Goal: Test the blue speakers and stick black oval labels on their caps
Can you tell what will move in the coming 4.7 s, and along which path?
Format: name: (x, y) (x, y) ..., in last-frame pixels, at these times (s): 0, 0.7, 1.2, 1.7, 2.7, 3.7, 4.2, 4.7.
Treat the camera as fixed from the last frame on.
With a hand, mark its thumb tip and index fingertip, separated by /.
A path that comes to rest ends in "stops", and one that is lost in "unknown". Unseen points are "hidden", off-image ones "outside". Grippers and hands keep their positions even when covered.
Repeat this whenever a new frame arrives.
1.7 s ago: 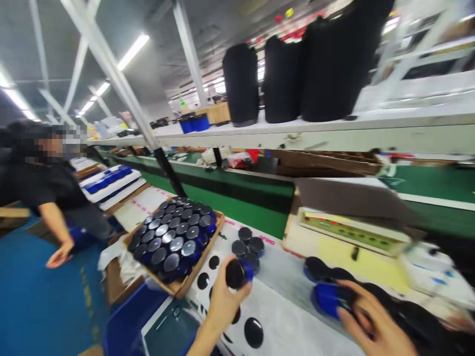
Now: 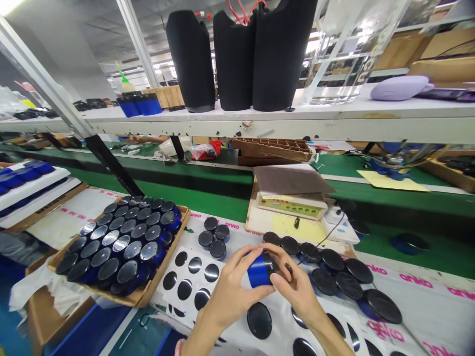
blue speaker with black cap: (260, 269) (264, 268) (238, 238) stops
blue speaker with black cap: hidden hidden (279, 261) (286, 268) (293, 273) stops
blue speaker with black cap: (272, 240) (272, 240) (272, 240) (272, 240) (272, 243) (306, 259) (256, 265) (217, 235)
blue speaker with black cap: (289, 245) (289, 245) (289, 245) (294, 245) (290, 242) (281, 248) (277, 251) (277, 251)
thin black test cable: (328, 235) (339, 239) (352, 240) (369, 257) (356, 249) (355, 240) (348, 242) (354, 284)
left hand: (269, 286)/(262, 248) (262, 281)/(266, 247) (268, 264)/(274, 243) (292, 281)/(292, 255) (278, 248)/(275, 232) (317, 280)/(309, 240) (260, 275)/(258, 250) (229, 235)/(229, 226)
right hand: (272, 272)/(284, 281) (273, 276)/(280, 279) (317, 270)/(319, 268) (288, 250)/(288, 238) (280, 241)/(282, 237) (312, 251)/(307, 244) (303, 260)/(307, 257) (391, 276)/(399, 284)

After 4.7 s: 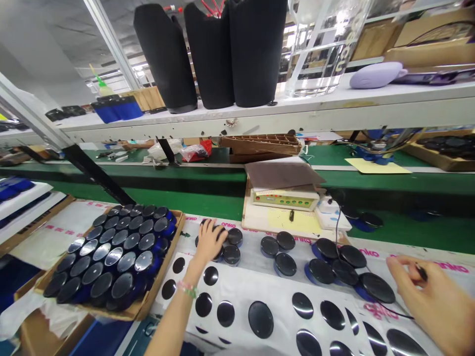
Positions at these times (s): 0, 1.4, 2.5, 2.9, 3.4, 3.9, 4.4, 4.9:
blue speaker with black cap: (285, 265) (285, 265) (285, 265) (285, 265) (285, 265) (285, 265) (285, 265) (296, 268)
blue speaker with black cap: (214, 237) (228, 256) stops
blue speaker with black cap: (260, 319) (260, 319) (261, 322) (255, 259) (249, 241) stops
blue speaker with black cap: (269, 246) (269, 246) (269, 246) (269, 246) (282, 244) (287, 244) (284, 244) (283, 247)
thin black test cable: (349, 272) (321, 228) (359, 288) (347, 271) (347, 235) (352, 237) (353, 233) (355, 232)
left hand: (226, 236)/(225, 227) (261, 252)/(265, 231) (258, 341)/(273, 296) (259, 270)/(258, 247) (278, 261)/(287, 238) (287, 256)/(298, 236) (287, 255)/(285, 234) (285, 257)/(283, 235)
right hand: (382, 261)/(390, 267) (297, 260)/(299, 255) (330, 327)/(336, 342) (310, 329)/(307, 334) (329, 291)/(329, 294) (330, 284)/(322, 279) (324, 277)/(318, 276) (296, 274)/(301, 275)

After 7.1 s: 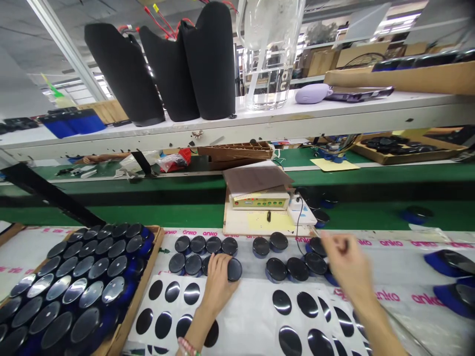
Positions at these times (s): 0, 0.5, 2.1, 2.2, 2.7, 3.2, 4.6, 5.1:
blue speaker with black cap: (276, 269) (276, 269) (276, 269) (276, 269) (278, 269) (283, 251) stops
blue speaker with black cap: (260, 247) (264, 247) (246, 246) stops
blue speaker with black cap: hidden hidden hidden hidden hidden hidden (414, 270) (427, 280)
thin black test cable: (318, 235) (326, 239) (353, 266) (376, 253) (328, 242) (322, 236) (345, 247) (310, 224)
left hand: (234, 279)/(234, 259) (265, 258)/(269, 236) (253, 255)/(251, 237) (252, 255)/(250, 238) (281, 285)/(283, 258) (286, 256)/(280, 238) (262, 264)/(259, 262) unknown

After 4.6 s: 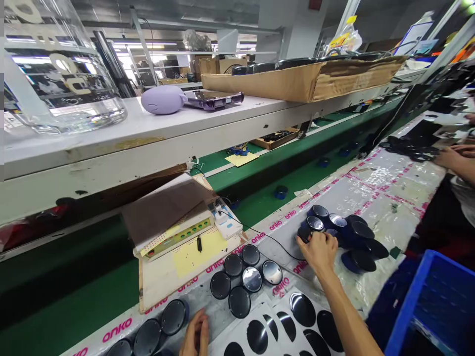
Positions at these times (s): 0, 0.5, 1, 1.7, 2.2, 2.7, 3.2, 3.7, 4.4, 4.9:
blue speaker with black cap: (220, 285) (220, 285) (220, 285) (220, 285) (220, 285) (218, 293) (216, 302) (212, 317) (212, 317) outside
blue speaker with black cap: (239, 302) (239, 302) (239, 302) (239, 302) (239, 302) (235, 305) (239, 313) (235, 353) outside outside
blue speaker with black cap: hidden (229, 202) (311, 263) (323, 258) stops
blue speaker with black cap: (281, 192) (281, 192) (281, 192) (278, 195) (294, 230) (294, 236) stops
thin black test cable: (267, 237) (238, 229) (268, 258) (253, 235) (265, 234) (263, 262) (262, 265) (246, 276) (235, 251) (238, 265)
right hand: (300, 237)/(309, 238) (230, 199)/(232, 194) (304, 255)/(317, 263) (274, 197)/(278, 193) (289, 228)/(296, 232) (240, 318)/(240, 318) (242, 325)/(249, 327) (236, 352)/(240, 337) (228, 314)/(231, 306) (214, 349)/(209, 328)

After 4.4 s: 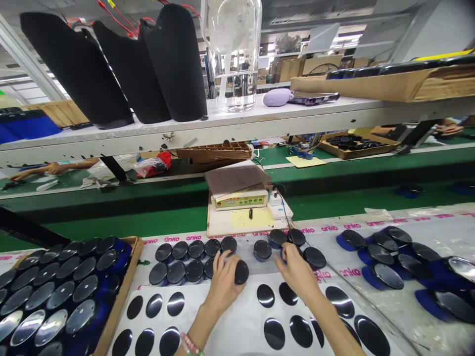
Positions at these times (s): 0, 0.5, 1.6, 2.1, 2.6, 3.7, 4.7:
blue speaker with black cap: (262, 250) (261, 271) (251, 249) (249, 245) hidden hidden (246, 245)
blue speaker with black cap: (239, 271) (231, 265) stops
blue speaker with black cap: (384, 277) (384, 277) (384, 277) (326, 263) (258, 248) (255, 265) (270, 267)
thin black test cable: (288, 220) (290, 227) (331, 259) (339, 264) (353, 272) (302, 231) (287, 217)
left hand: (240, 282)/(243, 260) (266, 287)/(257, 253) (250, 257)/(252, 238) (251, 251)/(252, 235) (279, 258)/(263, 229) (246, 253)/(249, 238) (266, 282)/(292, 286)
right hand: (273, 257)/(275, 254) (261, 266)/(258, 256) (432, 239)/(461, 265) unknown

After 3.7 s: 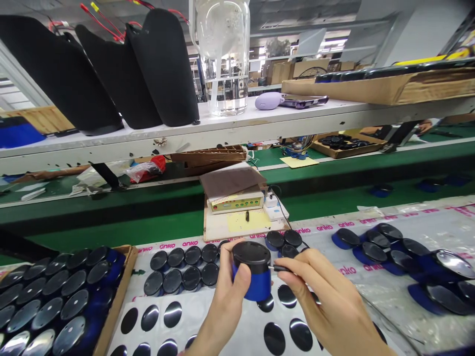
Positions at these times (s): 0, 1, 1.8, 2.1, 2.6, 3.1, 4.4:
blue speaker with black cap: (252, 270) (267, 271) (273, 261) (275, 258) hidden hidden hidden
blue speaker with black cap: (346, 238) (346, 238) (346, 238) (347, 238) (281, 255) (262, 257) (276, 268)
thin black test cable: (297, 235) (282, 220) (316, 248) (318, 243) (290, 212) (284, 215) (283, 217)
left hand: (242, 261)/(245, 244) (263, 289)/(288, 292) (277, 274)/(278, 244) (282, 271)/(277, 242) (266, 228)/(295, 253) (259, 253)/(265, 240) (270, 285)/(299, 291)
right hand: (287, 274)/(274, 266) (288, 290)/(275, 275) (348, 256)/(351, 268) (347, 239)/(354, 242) (298, 254)/(312, 249) (295, 264)/(283, 257) (303, 288)/(288, 272)

